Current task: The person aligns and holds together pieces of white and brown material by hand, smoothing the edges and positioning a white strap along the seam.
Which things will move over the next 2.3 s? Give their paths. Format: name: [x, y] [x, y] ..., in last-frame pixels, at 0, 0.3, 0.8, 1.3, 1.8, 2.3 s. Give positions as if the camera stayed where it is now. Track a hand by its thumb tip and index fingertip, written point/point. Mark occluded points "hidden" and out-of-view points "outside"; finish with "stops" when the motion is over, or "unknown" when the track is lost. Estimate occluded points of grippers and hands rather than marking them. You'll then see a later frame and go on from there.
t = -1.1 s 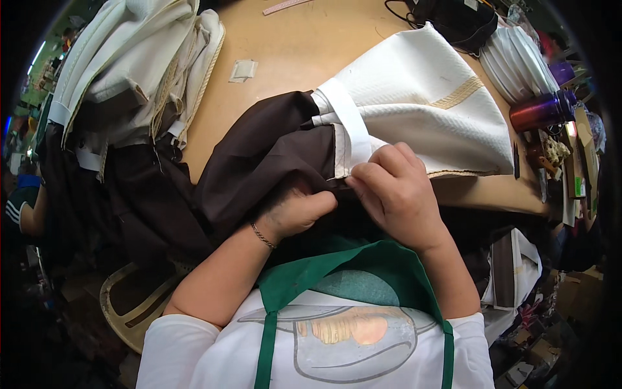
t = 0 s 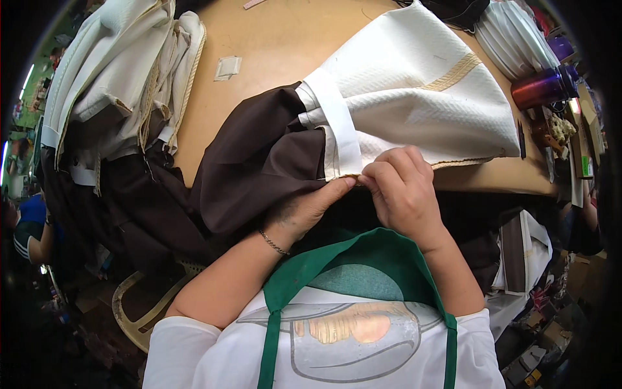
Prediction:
left hand: [352, 181]/[355, 170] [358, 180]/[363, 172] [340, 177]/[342, 158] [360, 195]/[362, 169] [358, 194]/[362, 176] [350, 188]/[349, 170]
right hand: [367, 180]/[371, 176] [368, 178]/[373, 173] [374, 179]/[380, 178] [377, 189]/[377, 186] [386, 191]/[388, 188] [377, 192]/[380, 193]

